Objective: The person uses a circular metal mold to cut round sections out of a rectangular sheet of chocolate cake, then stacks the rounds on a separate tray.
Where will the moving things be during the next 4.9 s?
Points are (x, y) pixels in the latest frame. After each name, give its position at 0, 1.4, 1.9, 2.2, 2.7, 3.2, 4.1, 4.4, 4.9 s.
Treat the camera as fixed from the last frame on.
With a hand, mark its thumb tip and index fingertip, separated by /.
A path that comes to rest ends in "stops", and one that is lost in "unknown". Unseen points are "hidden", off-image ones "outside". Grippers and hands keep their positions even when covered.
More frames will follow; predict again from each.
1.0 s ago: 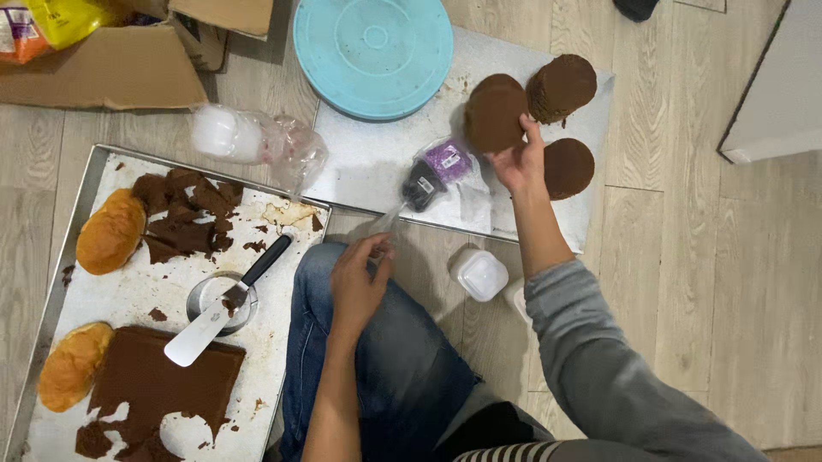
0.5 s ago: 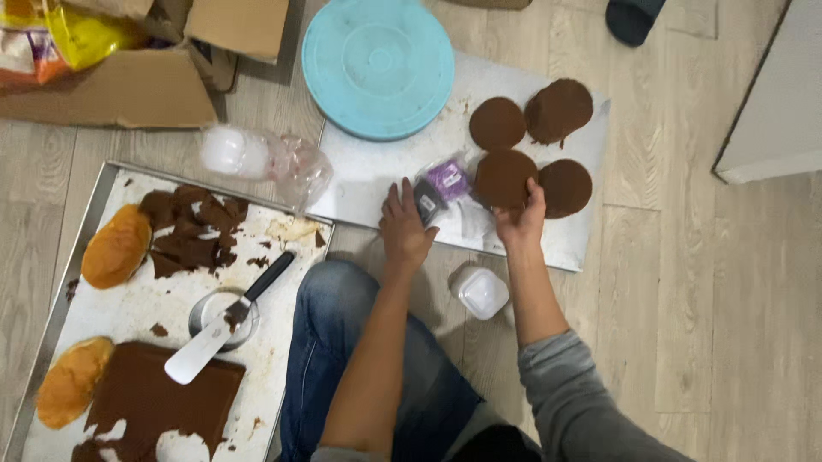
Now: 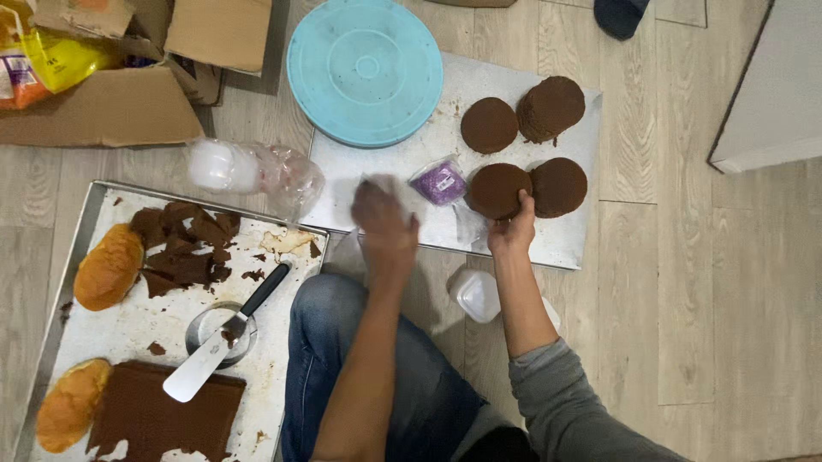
round chocolate cake piece: (498, 190) (480, 185) (481, 190) (481, 190) (481, 190) (481, 190) hidden hidden hidden
metal spatula with black handle: (229, 334) (229, 334) (229, 334) (229, 334) (238, 319) (248, 248) (263, 282) stops
left hand: (409, 214)/(386, 183) (393, 270)/(384, 244) (258, 393)/(203, 396) outside outside outside outside outside outside
right hand: (522, 187)/(517, 193) (471, 200)/(505, 185) (363, 263)/(367, 229) (238, 382)/(273, 380) (275, 294)/(258, 278) (292, 235)/(287, 224) (240, 321)/(250, 305) (254, 307)/(261, 293) (259, 312)/(267, 293)

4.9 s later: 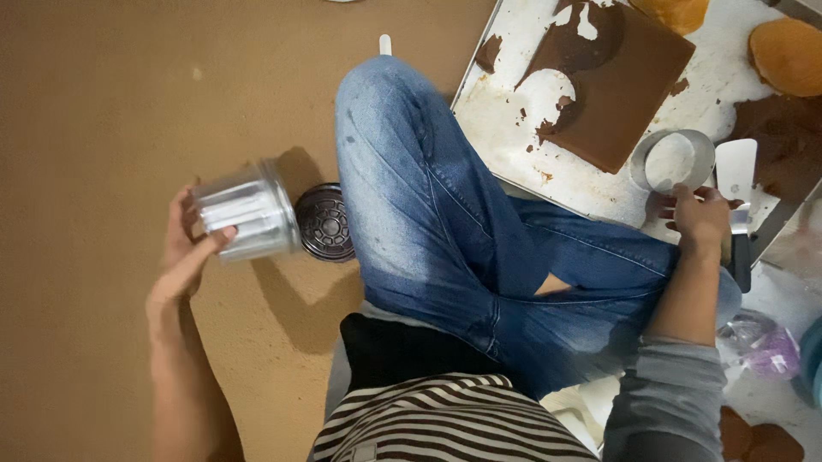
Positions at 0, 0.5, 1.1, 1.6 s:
clear plastic cylindrical container: (247, 213) (242, 178) stops
left hand: (231, 235)/(200, 180) (261, 203)/(199, 145) (162, 178)/(140, 171) (200, 168)/(164, 152)

